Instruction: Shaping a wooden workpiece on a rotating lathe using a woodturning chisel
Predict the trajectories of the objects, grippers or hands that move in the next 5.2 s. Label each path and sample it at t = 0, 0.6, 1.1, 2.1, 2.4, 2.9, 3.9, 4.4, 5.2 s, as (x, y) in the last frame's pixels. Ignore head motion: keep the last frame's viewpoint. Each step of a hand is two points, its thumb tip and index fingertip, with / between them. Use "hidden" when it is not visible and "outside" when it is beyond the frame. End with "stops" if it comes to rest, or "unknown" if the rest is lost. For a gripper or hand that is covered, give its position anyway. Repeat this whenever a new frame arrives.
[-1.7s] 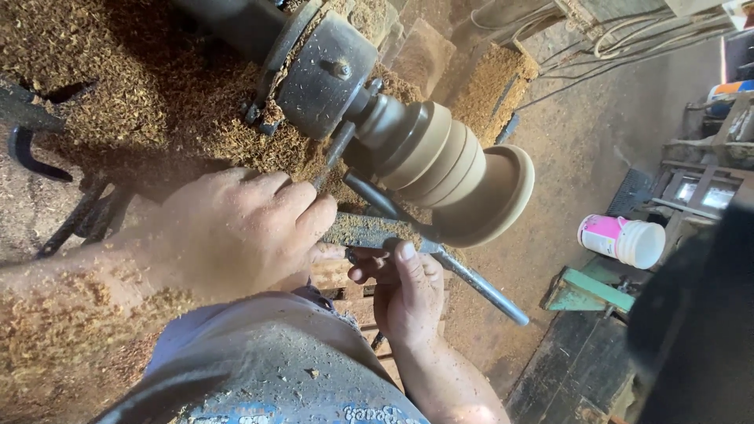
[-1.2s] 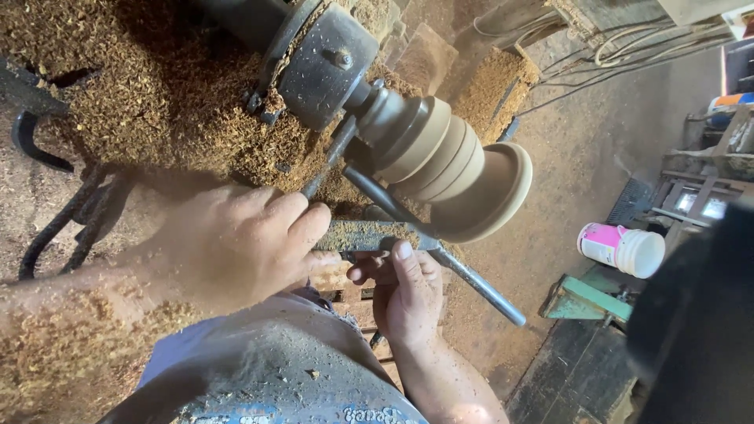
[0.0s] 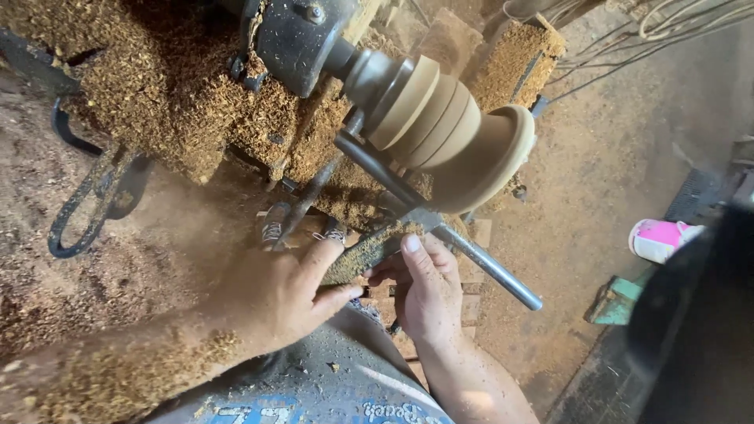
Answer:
flat steel chisel: (365, 253) (385, 278) (315, 255) (359, 166) stops
long dark-handled turning chisel: (313, 191) (313, 191) (313, 191) (313, 191) (308, 221) (235, 278) outside outside (163, 277)
left hand: (354, 291)/(341, 254) (391, 317)/(375, 278) (319, 288)/(305, 257) (338, 251)/(347, 218) (305, 264)/(291, 246) (217, 336)/(213, 331) outside outside (33, 346)/(67, 317)
right hand: (406, 240)/(386, 252) (429, 261)/(409, 268) (325, 316)/(332, 268) (388, 374)/(387, 339) (374, 391)/(371, 352) outside/(267, 391) outside outside (305, 252)/(290, 235)

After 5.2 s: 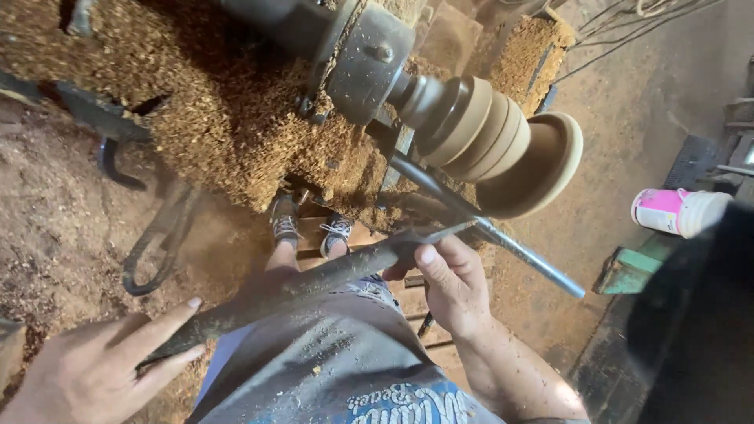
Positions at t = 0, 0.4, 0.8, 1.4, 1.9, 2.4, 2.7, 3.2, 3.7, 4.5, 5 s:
long dark-handled turning chisel: (309, 285) (315, 235) (316, 217) (315, 214) (310, 225) (308, 218) (310, 214) (310, 216) (307, 215) (303, 227) (314, 232)
left hand: (173, 355)/(199, 328) (168, 309)/(208, 283) (162, 284)/(196, 227) (141, 265)/(197, 221) (158, 304)/(188, 241) (180, 244)/(179, 230) (181, 237)/(178, 220) (174, 234)/(177, 224) (166, 298)/(184, 222) (168, 285)/(172, 241) (151, 306)/(197, 248)
right hand: (422, 253)/(395, 240) (433, 208)/(415, 224) (436, 196)/(423, 225) (440, 196)/(426, 223) (437, 198)/(425, 224) (437, 198)/(425, 227) (435, 199)/(426, 227) (439, 197)/(424, 224) (440, 201)/(420, 212) (440, 198)/(421, 210) (439, 204)/(433, 237)

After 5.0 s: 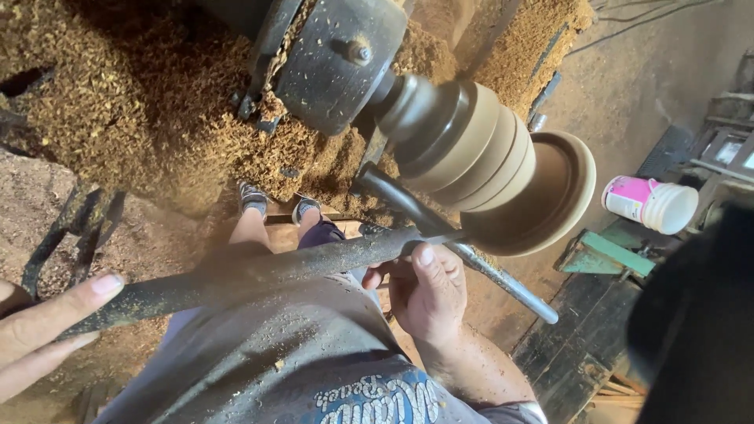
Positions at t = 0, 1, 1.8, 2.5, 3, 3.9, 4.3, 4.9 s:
long dark-handled turning chisel: (265, 273) (290, 326) (378, 339) (381, 387) (393, 376) (392, 379) (398, 390) (391, 393)
left hand: (61, 339)/(118, 276) (155, 423)/(172, 365) (307, 407)/(328, 374) (425, 360)/(432, 358) (450, 321)/(444, 330) (450, 333)/(451, 334) (455, 337)/(456, 340) (408, 398)/(410, 397)
right hand: (420, 252)/(409, 285) (415, 284)/(410, 309) outside/(297, 352) outside outside/(346, 412) outside/(344, 413) outside/(358, 420) outside

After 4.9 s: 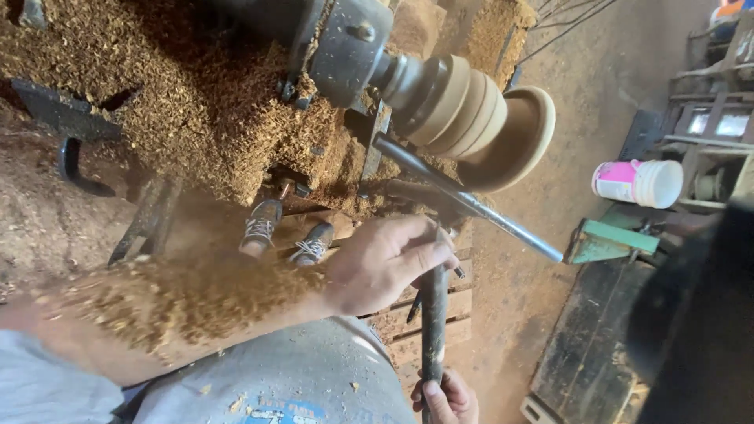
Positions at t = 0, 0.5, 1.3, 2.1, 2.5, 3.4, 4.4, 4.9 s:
long dark-handled turning chisel: (434, 312) (390, 315) (387, 160) (291, 247) (306, 214) (310, 197) (316, 200) (316, 200)
left hand: (450, 252)/(450, 267) (364, 238)/(384, 259) (331, 291)/(335, 302) (239, 328)/(267, 245) (238, 279)/(280, 217) (273, 338)/(278, 201) (243, 280)/(281, 207) (227, 274)/(278, 216)
right hand: (426, 381)/(420, 376) (398, 380)/(393, 391) (331, 296)/(324, 276) (321, 232)/(300, 226) (344, 201)/(329, 190) (362, 183)/(351, 176) stops

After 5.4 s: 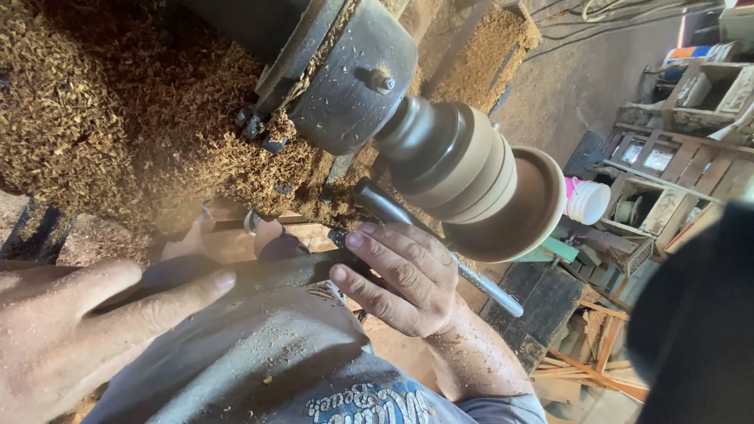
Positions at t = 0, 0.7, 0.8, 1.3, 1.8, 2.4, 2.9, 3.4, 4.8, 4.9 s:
long dark-handled turning chisel: (278, 273) (278, 272) (281, 271) (285, 265) (289, 264) (288, 262) (290, 261) (283, 255) (278, 246) (277, 247)
left hand: (123, 334)/(220, 277) (116, 338)/(188, 283) (115, 331)/(182, 285) (115, 330)/(201, 277) (118, 309)/(200, 274) (126, 299)/(207, 267) (131, 291)/(227, 267) (142, 288)/(227, 236) (125, 264)/(225, 223) (97, 253)/(222, 229)
right hand: (348, 271)/(337, 269) (342, 274)/(338, 269) (345, 273)/(340, 268) (353, 268)/(349, 261) (353, 270)/(348, 262) (350, 264)/(347, 261) (350, 265)/(346, 261) (350, 260)/(343, 256) (342, 253)/(340, 249) (340, 253)/(338, 249)

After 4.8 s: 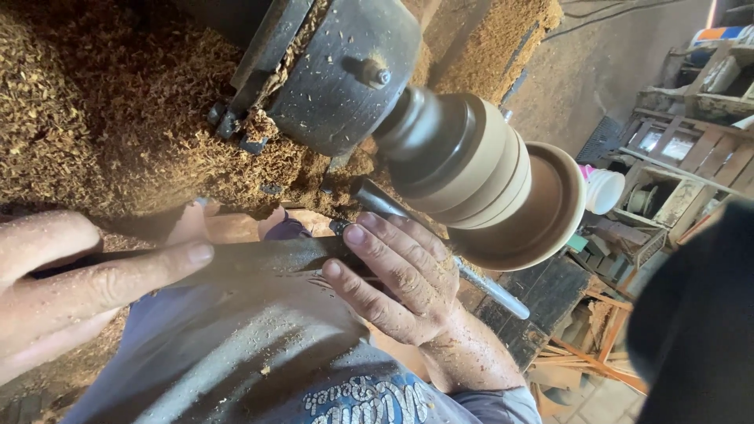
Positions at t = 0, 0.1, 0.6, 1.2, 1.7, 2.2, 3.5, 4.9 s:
long dark-handled turning chisel: (265, 257) (264, 257) (261, 259) (264, 262) (265, 266) (265, 265) (252, 318) (141, 401)
turned wooden bowl workpiece: (510, 193) (510, 193) (510, 193) (510, 193) (510, 193) (510, 193) (510, 193) (547, 223)
left hand: (101, 271)/(205, 232) (70, 259)/(204, 236) (105, 263)/(194, 235) (103, 283)/(200, 260) (57, 279)/(149, 268) (51, 270)/(155, 273) (82, 387)/(136, 358) outside
right hand: (335, 266)/(332, 264) (333, 265)/(330, 264) (330, 268)/(325, 265) (330, 276)/(328, 271) (342, 290)/(330, 282) (339, 281)/(332, 283) (359, 350)/(346, 346) outside/(572, 354)

